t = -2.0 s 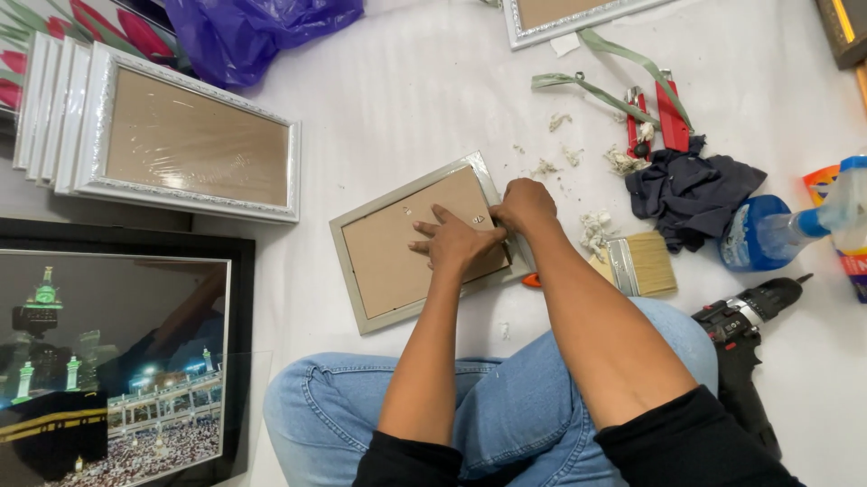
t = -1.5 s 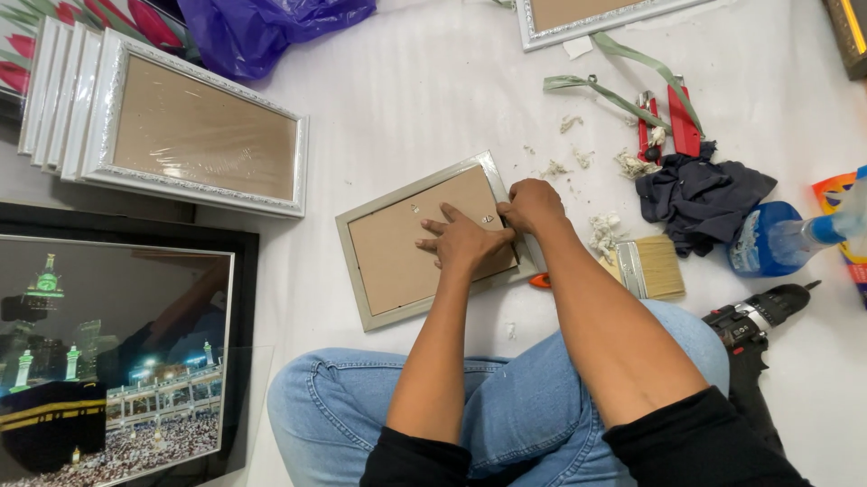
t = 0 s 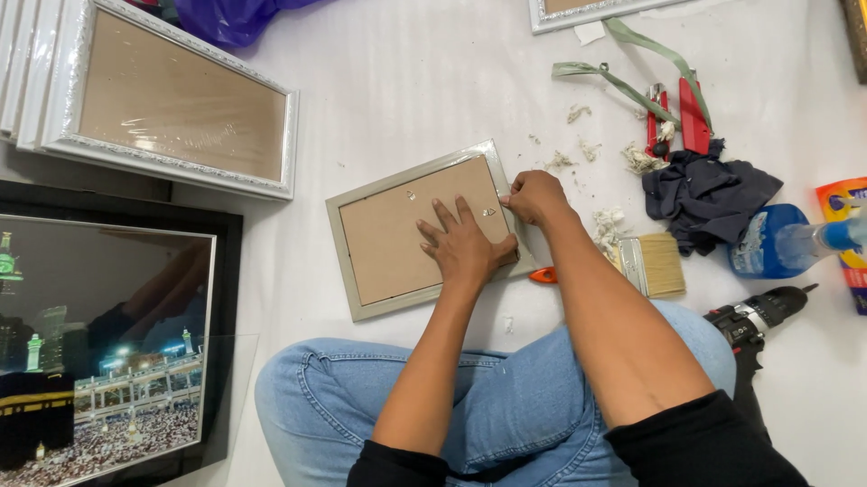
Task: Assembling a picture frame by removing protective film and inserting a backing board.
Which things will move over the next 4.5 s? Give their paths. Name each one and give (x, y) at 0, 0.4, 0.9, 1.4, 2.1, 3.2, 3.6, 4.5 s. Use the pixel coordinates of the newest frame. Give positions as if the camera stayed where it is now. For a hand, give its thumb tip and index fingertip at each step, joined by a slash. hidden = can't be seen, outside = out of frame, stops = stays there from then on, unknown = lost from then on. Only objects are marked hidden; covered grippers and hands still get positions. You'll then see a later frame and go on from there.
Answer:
white picture frame with brown backing: (427, 230) (428, 229) (427, 228) (433, 229) (436, 228) (424, 247) (431, 243) (427, 240)
left hand: (516, 241)/(457, 199) (498, 270)/(489, 210) (463, 279)/(456, 228) (479, 267)/(470, 236) (483, 263)/(475, 232) (376, 266)/(356, 249) (354, 268)/(337, 270) (372, 273)/(362, 275)
right hand: (504, 203)/(515, 202) (506, 201)/(515, 200) (508, 201)/(519, 201) (494, 260)/(497, 272) (486, 266)/(488, 295) (515, 237)/(526, 221) (518, 232)/(520, 205) (513, 229)/(510, 207)

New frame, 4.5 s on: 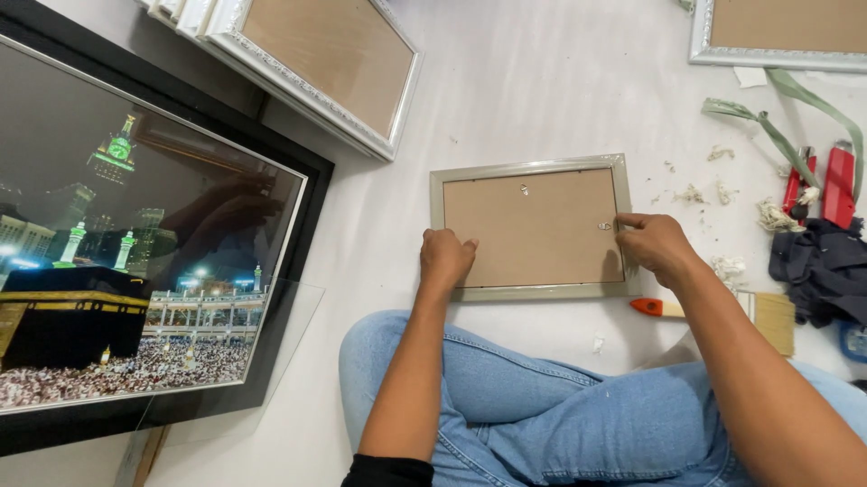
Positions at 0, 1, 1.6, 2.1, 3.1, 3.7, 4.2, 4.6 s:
white picture frame with brown backing: (532, 229) (533, 232) (531, 232) (537, 220) (535, 216) (554, 207) (472, 58) (389, 48)
left hand: (472, 244)/(452, 244) (506, 221)/(481, 183) (502, 222)/(474, 187) (491, 282)/(464, 208) (491, 275)/(466, 204) (479, 189)/(445, 202) (432, 169)/(433, 162) (425, 161)/(420, 169)
right hand: (625, 241)/(620, 220) (593, 208)/(586, 174) (588, 213)/(581, 179) (594, 278)/(615, 215) (585, 266)/(616, 204) (614, 191)/(653, 179) outside (390, 10)/(353, 3)

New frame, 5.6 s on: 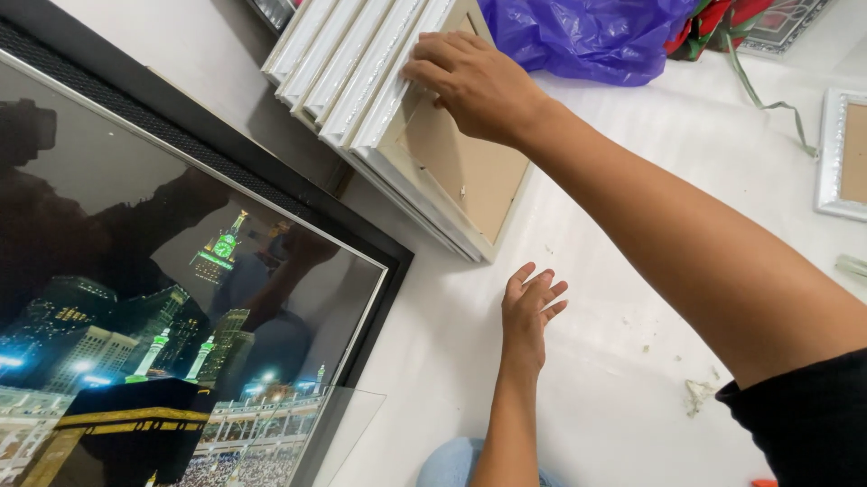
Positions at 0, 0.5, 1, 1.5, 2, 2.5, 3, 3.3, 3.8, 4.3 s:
white picture frame with brown backing: (463, 156) (481, 109) stops
white picture frame with brown backing: (847, 153) (847, 153) outside outside outside (621, 289) (584, 276) (599, 310) (594, 305) (586, 299)
left hand: (547, 277)/(535, 265) (645, 366)/(595, 289) (638, 366)/(582, 280) (641, 363)/(580, 278) (637, 341)/(586, 274) (475, 276)/(537, 259) (493, 299)/(491, 269) (520, 309)/(522, 275) (521, 306)/(521, 275) (523, 302)/(521, 274)
right hand: (435, 96)/(410, 69) (682, 215)/(716, 183) outside outside outside (824, 390)/(796, 370) (762, 400)/(730, 338) (805, 392)/(807, 346) (820, 396)/(812, 378) (804, 398)/(799, 387)

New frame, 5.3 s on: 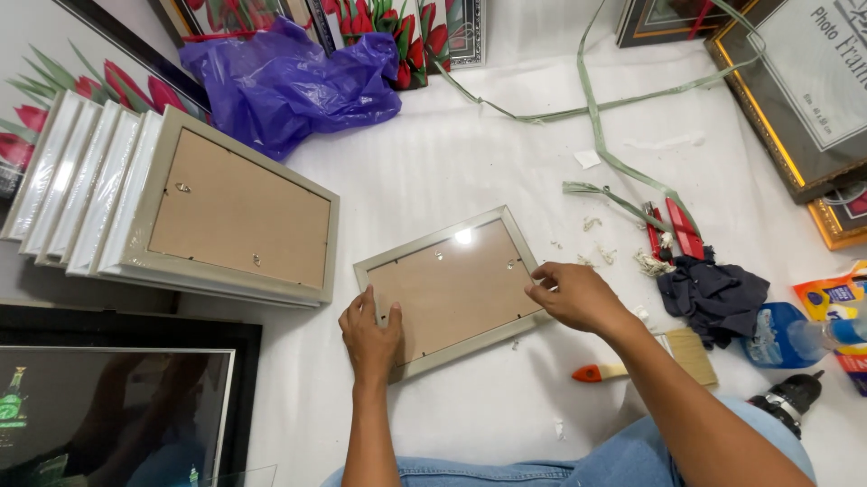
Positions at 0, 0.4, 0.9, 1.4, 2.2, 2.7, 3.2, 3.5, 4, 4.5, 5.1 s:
white picture frame with brown backing: (451, 289) (435, 304) stops
clear glass pane: hidden hidden hidden outside (520, 131) (407, 292) (439, 304) stops
left hand: (396, 309)/(372, 289) (525, 202)/(518, 160) (563, 179)/(513, 125) (556, 172)/(512, 120) (361, 224)/(402, 189) (313, 328)/(319, 320) (354, 331)/(351, 322) (348, 332)/(347, 324) (346, 331)/(345, 326) (346, 329)/(340, 326) (360, 347)/(338, 338)
right hand: (532, 291)/(539, 281) (520, 173)/(512, 159) outside outside (585, 119)/(597, 114) (510, 213)/(487, 224) (487, 272)/(497, 252) (486, 275)/(497, 254) (483, 277)/(492, 252) (485, 276)/(495, 254) (492, 274)/(502, 249)

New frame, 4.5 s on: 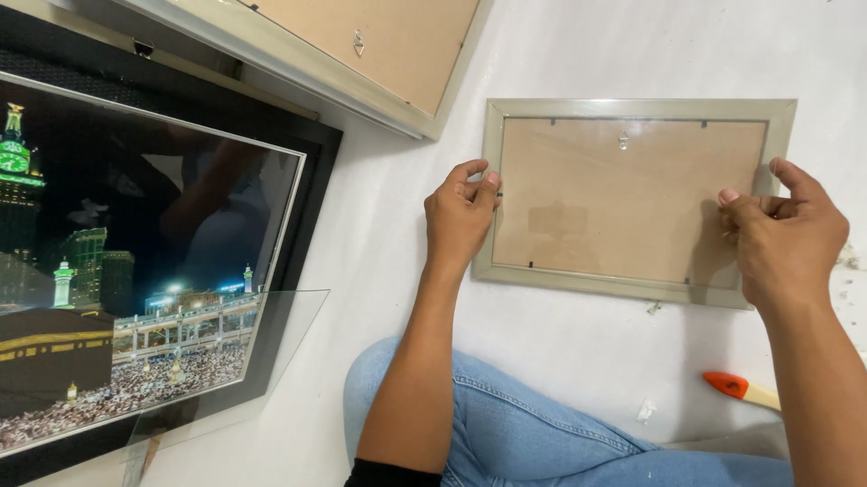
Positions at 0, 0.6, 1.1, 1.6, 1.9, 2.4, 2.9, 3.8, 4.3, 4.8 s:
left hand: (495, 180)/(484, 167) (498, 207)/(472, 177) (512, 186)/(496, 193) (519, 185)/(513, 191) (522, 184)/(517, 193) (523, 183)/(516, 192) (519, 181)/(511, 188) (490, 170)/(502, 187) (518, 201)/(512, 213) (517, 200)/(511, 210)
right hand: (735, 197)/(777, 167) (743, 194)/(794, 163) (752, 200)/(784, 168) (744, 194)/(772, 172) (749, 205)/(768, 179) (760, 212)/(764, 188) (775, 213)/(769, 192) (766, 192)/(762, 180) (773, 215)/(765, 206) (752, 207)/(744, 211)

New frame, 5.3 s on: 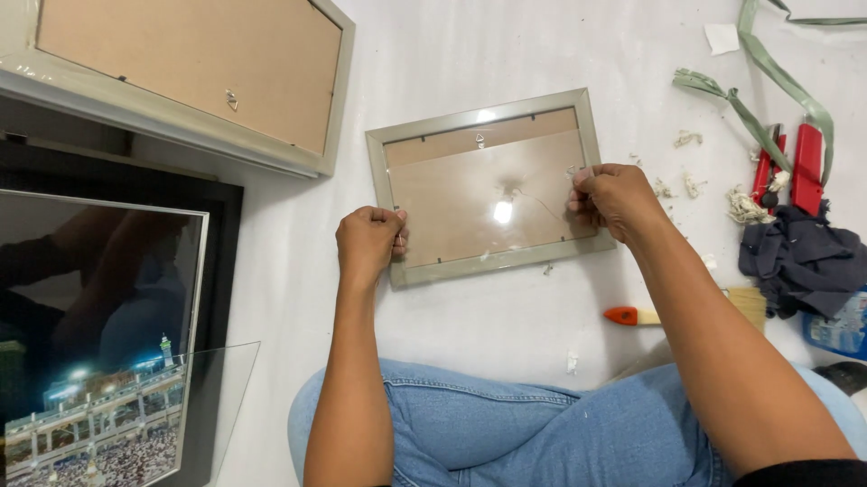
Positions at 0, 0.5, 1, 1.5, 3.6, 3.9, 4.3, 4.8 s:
clear glass pane: (493, 200) (491, 196) (497, 193) (250, 235) (194, 155) stops
clear glass pane: (169, 419) (169, 419) (169, 419) (169, 419) hidden (371, 241) (485, 171) (484, 173)
left hand: (402, 219)/(398, 224) (394, 216)/(392, 227) (364, 206)/(362, 246) (133, 356)/(113, 334) unknown
right hand: (576, 181)/(576, 178) (573, 175)/(568, 177) (573, 151)/(570, 141) (207, 182)/(204, 209) (133, 448)/(130, 446) (440, 167)/(437, 170) (627, 120)/(618, 129) (555, 145)/(566, 125)

